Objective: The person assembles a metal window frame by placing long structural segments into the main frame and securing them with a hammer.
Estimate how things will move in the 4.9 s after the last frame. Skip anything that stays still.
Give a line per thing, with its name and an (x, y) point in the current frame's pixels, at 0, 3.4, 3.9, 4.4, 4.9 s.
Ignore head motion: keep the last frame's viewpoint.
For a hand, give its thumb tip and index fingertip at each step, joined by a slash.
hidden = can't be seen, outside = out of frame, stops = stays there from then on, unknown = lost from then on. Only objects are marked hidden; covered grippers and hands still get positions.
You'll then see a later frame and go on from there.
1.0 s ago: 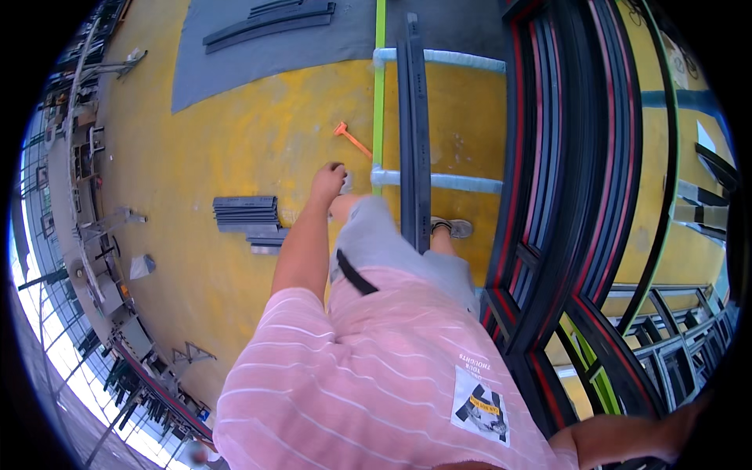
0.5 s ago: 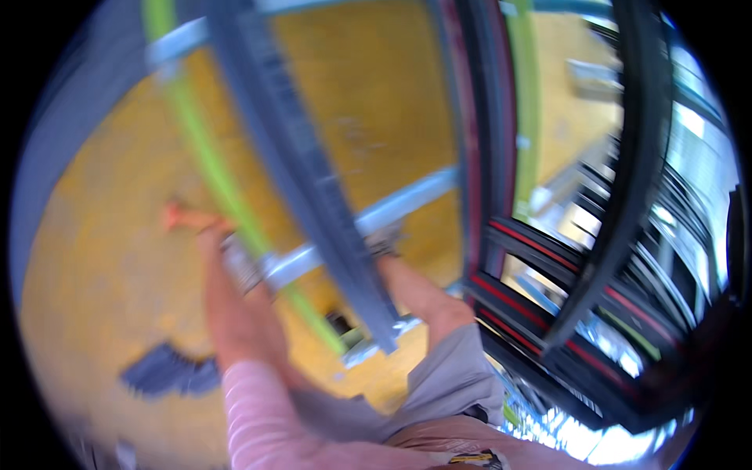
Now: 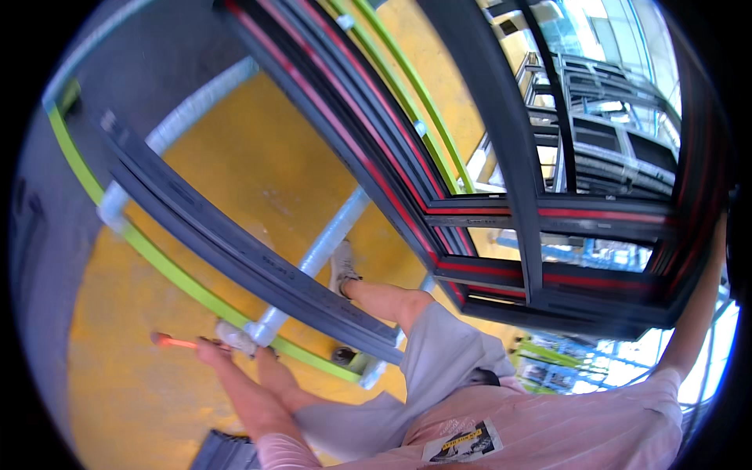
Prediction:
orange mallet: (181, 343) (536, 295) (545, 252) (538, 242) (573, 285)
right hand: (624, 236)/(653, 208) (519, 318)/(512, 319) (534, 262)/(528, 261) (524, 263)/(524, 261) (553, 304)/(563, 298)

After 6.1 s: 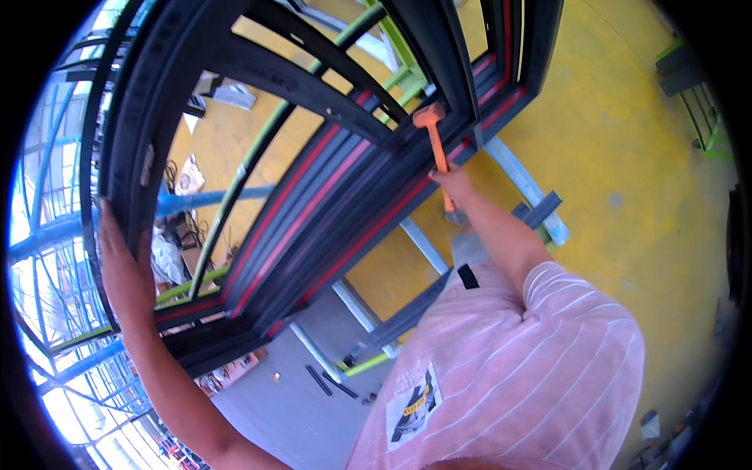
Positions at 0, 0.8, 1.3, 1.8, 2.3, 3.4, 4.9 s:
orange mallet: (437, 148) (415, 136) (409, 145) (420, 136) (454, 109) (437, 150) (425, 166)
left hand: (135, 234)/(103, 199) (135, 212)/(107, 205) (129, 210)/(100, 215) (172, 165)/(133, 166) (169, 254)/(140, 263) (410, 111)/(394, 97) (401, 128)/(395, 118)
right hand: (430, 176)/(434, 172) (405, 155)/(408, 156) (406, 165)/(410, 164) (421, 152)/(428, 155) (454, 130)/(459, 133) (409, 148)/(413, 149) (409, 172)/(401, 177)

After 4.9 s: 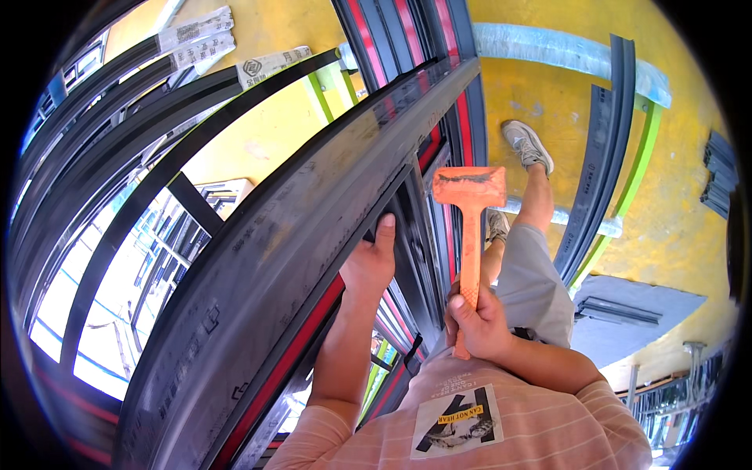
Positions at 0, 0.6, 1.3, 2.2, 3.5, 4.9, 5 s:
orange mallet: (471, 235) (485, 226) (438, 230) (446, 174) (438, 172) (442, 155) (443, 162)
left hand: (390, 215)/(368, 197) (384, 214)/(352, 196) (373, 212)/(345, 203) (315, 432)/(283, 440) outside outside outside
right hand: (459, 291)/(455, 292) (483, 279)/(467, 265) (437, 268)/(436, 270) (424, 210)/(436, 203) (416, 212)/(434, 195) (419, 187)/(441, 177) (416, 197)/(438, 187)

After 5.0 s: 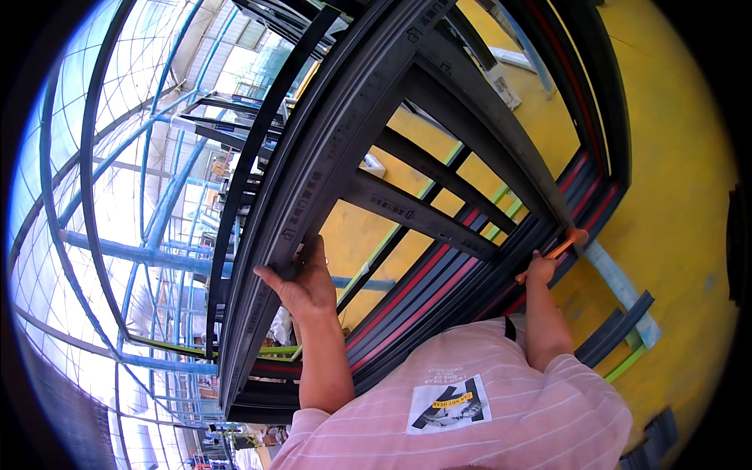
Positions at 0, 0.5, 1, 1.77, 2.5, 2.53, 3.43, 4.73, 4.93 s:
orange mallet: (559, 249) (558, 245) (560, 251) (548, 186) (542, 250) (541, 249) (552, 255) (519, 257) (492, 224)
left hand: (254, 267)/(273, 238) (248, 250)/(267, 230) (272, 255)/(296, 233) (323, 210)/(294, 203) (271, 201)/(259, 194) (269, 202)/(256, 194) (320, 203)/(295, 199) (333, 202)/(305, 207) (293, 270)/(278, 253)
right hand: (537, 249)/(544, 258) (535, 247)/(545, 254) (535, 251)/(544, 262) (525, 209)/(526, 203) (546, 273)/(553, 269) (546, 271)/(553, 267) (553, 278)/(560, 276) (514, 276)/(515, 262) (472, 248)/(468, 239)

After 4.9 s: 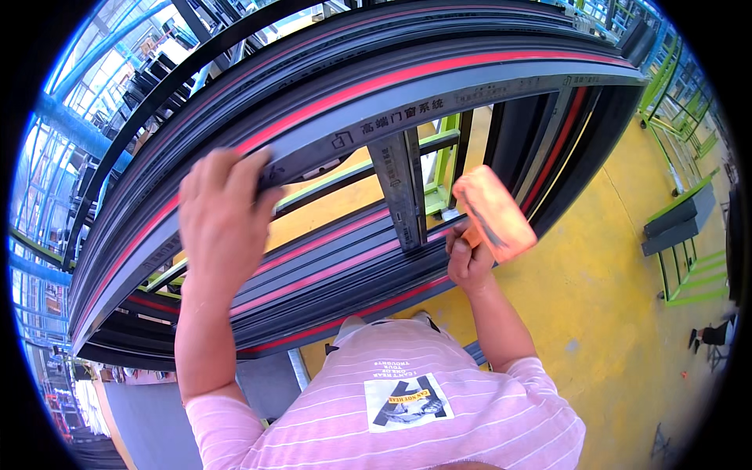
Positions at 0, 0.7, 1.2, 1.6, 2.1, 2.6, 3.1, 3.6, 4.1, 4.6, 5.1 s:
orange mallet: (479, 230) (419, 207) (277, 336) (248, 354) (282, 364) (278, 345) (259, 365) (243, 379) (231, 366) (232, 365) (238, 362)
left hand: (272, 190)/(267, 155) (245, 210)/(232, 200) (115, 314)/(104, 311) (109, 313)/(106, 310) (113, 314)/(103, 314) (115, 324)/(102, 322) (96, 331)/(85, 325) (90, 323)/(78, 317) (82, 326)/(73, 322) stops
right hand: (450, 242)/(447, 233) (395, 231)/(397, 232) (286, 348)/(292, 340) (258, 364)/(260, 357) (282, 370)/(291, 362) (283, 352)/(294, 345) (262, 375)/(271, 373) (239, 381)/(244, 388) (232, 377)/(237, 374) (233, 376)/(237, 374) (239, 373)/(243, 370)

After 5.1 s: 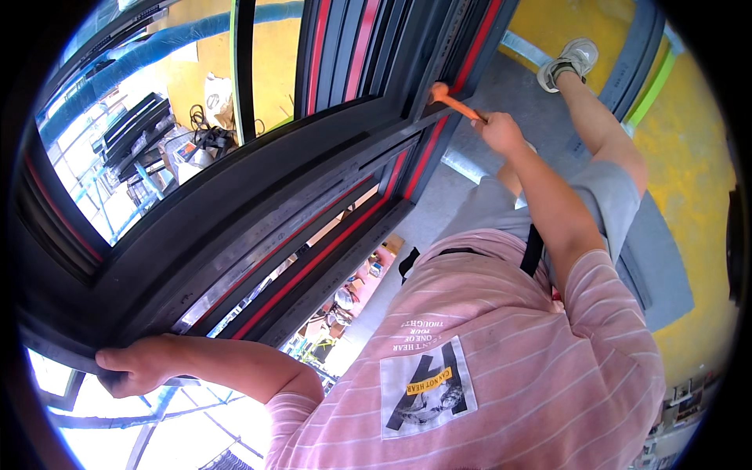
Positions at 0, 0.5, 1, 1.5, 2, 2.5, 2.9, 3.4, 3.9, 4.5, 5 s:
orange mallet: (458, 106) (450, 102) (457, 102) (482, 99) (429, 108) (448, 118) (490, 100) (582, 85) (546, 164) (606, 142) hidden
left hand: (96, 358)/(101, 365) (94, 361)/(99, 364) (97, 336)/(92, 361) (364, 110)/(325, 117) (364, 110)/(319, 119) (365, 110)/(328, 112) (364, 99)/(338, 88) (392, 145)/(393, 129) (205, 217)/(181, 243) (207, 213)/(171, 247) (514, 307)/(516, 305)
right hand: (475, 120)/(475, 116) (459, 115)/(460, 111) (469, 118)/(471, 115) (480, 115)/(482, 118) (445, 124)/(447, 122) (468, 134)/(467, 131) (488, 112)/(491, 121) (581, 113)/(574, 115) (546, 207)/(543, 201) (609, 171)/(610, 169) (585, 115)/(591, 108)

